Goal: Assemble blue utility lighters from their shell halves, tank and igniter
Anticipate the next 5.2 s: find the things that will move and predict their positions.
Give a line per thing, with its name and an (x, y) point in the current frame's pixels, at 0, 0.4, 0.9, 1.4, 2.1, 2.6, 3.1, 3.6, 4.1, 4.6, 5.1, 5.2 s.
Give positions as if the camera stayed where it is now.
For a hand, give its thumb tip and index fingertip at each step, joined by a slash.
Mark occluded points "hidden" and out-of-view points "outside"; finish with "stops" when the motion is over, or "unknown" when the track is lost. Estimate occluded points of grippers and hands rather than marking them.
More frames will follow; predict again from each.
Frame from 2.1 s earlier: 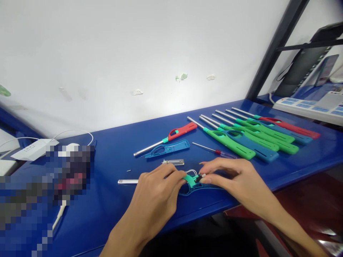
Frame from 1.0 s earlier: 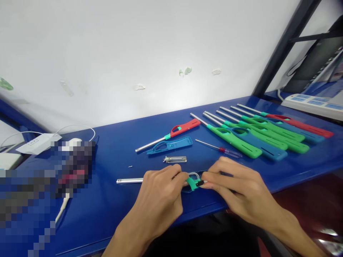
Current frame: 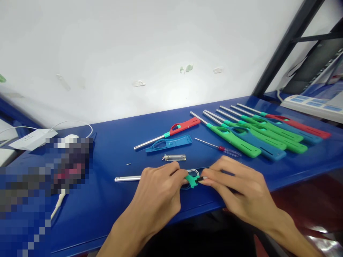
open blue lighter body with metal nozzle and green trigger: (190, 183) (190, 184) (186, 178) (186, 178) (186, 176) (185, 174) (183, 173) (183, 173) (184, 175) (182, 174) stops
black piezo igniter with white wires: (199, 179) (199, 181) (196, 176) (198, 176) (198, 175) (198, 174) (193, 173) hidden hidden hidden hidden hidden
left hand: (181, 174)/(186, 181) (178, 173)/(187, 179) (174, 169)/(182, 173) (176, 171)/(182, 174) (174, 173)/(180, 172) (172, 169)/(173, 175) (170, 169)/(173, 174) (170, 168)/(173, 173) (167, 169)/(173, 173) (162, 173)/(168, 164) (152, 173)/(158, 182) (151, 173)/(157, 182)
right hand: (205, 178)/(200, 180) (205, 180)/(198, 180) (202, 176)/(197, 178) (198, 180)/(196, 168) (198, 178)/(191, 171) (198, 174)/(194, 171) (194, 174)/(189, 171) (193, 175)/(184, 172) (194, 175)/(186, 172) stops

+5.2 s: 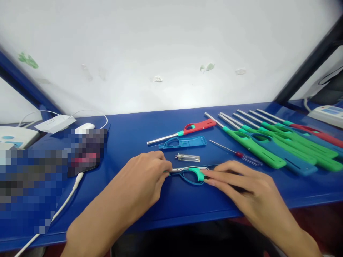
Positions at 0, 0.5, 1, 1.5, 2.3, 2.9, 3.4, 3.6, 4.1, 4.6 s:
left hand: (164, 169)/(169, 179) (155, 177)/(167, 182) (165, 167)/(171, 177) (165, 170)/(171, 179) (151, 175)/(172, 174) (164, 168)/(174, 175) (174, 172)/(183, 169) (195, 174)/(200, 177) (195, 175)/(199, 181) (197, 175)/(201, 176)
right hand: (213, 178)/(201, 172) (212, 179)/(201, 172) (212, 179)/(201, 174) (212, 179)/(200, 171) (212, 179)/(201, 172) (213, 179)/(201, 173) (212, 177)/(202, 175) (212, 177)/(203, 176) (211, 179)/(211, 176) (213, 178)/(216, 181)

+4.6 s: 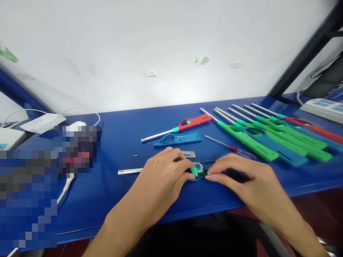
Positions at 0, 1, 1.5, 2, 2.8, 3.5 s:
open blue lighter body with metal nozzle and green trigger: (195, 172) (193, 173) (192, 182) (192, 181) (196, 180) (198, 179)
black piezo igniter with white wires: (203, 174) (201, 176) (203, 189) (200, 186) stops
left hand: (191, 171)/(196, 172) (188, 175)/(194, 176) (179, 178)/(195, 182) (178, 179)/(191, 181) (181, 183)/(193, 187) (187, 182)/(194, 187)
right hand: (208, 173)/(210, 176) (205, 175)/(208, 179) (210, 194)/(210, 192) (204, 188)/(205, 190) (202, 188)/(200, 186) (203, 174)/(204, 182)

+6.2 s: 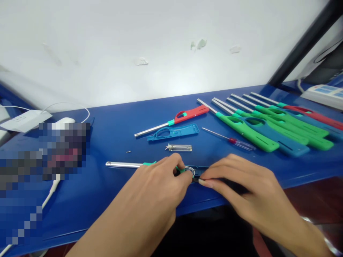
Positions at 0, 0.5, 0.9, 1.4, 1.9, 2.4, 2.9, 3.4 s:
left hand: (171, 184)/(190, 184) (170, 182)/(191, 181) (171, 179)/(190, 181) (169, 177)/(189, 180) (168, 178)/(189, 180) (167, 174)/(190, 180) (175, 173)/(187, 178) (176, 173)/(191, 174)

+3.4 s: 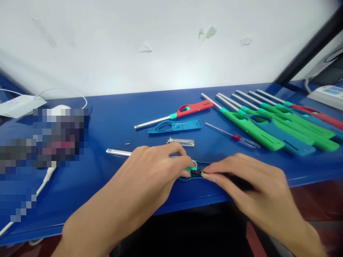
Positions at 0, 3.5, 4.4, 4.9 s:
left hand: (177, 168)/(193, 169) (172, 169)/(196, 165) (172, 161)/(178, 166) (161, 161)/(174, 168)
right hand: (209, 173)/(208, 177) (209, 175)/(201, 161) unknown

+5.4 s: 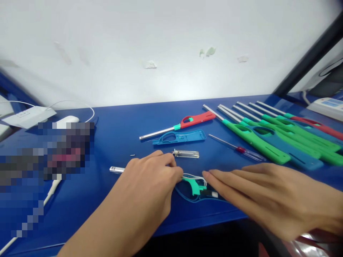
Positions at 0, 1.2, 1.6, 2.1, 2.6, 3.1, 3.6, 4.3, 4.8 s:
open blue lighter body with metal nozzle and green trigger: (193, 186) (197, 186) (197, 186) (198, 185) (199, 186) (204, 185) (198, 186) stops
left hand: (162, 176)/(179, 183) (175, 176)/(189, 186) (174, 176)/(190, 185) (188, 188)/(196, 189) (173, 178)/(191, 184) (178, 176)/(188, 186) (169, 179)/(187, 181) (163, 183)/(190, 181) (158, 185)/(187, 182)

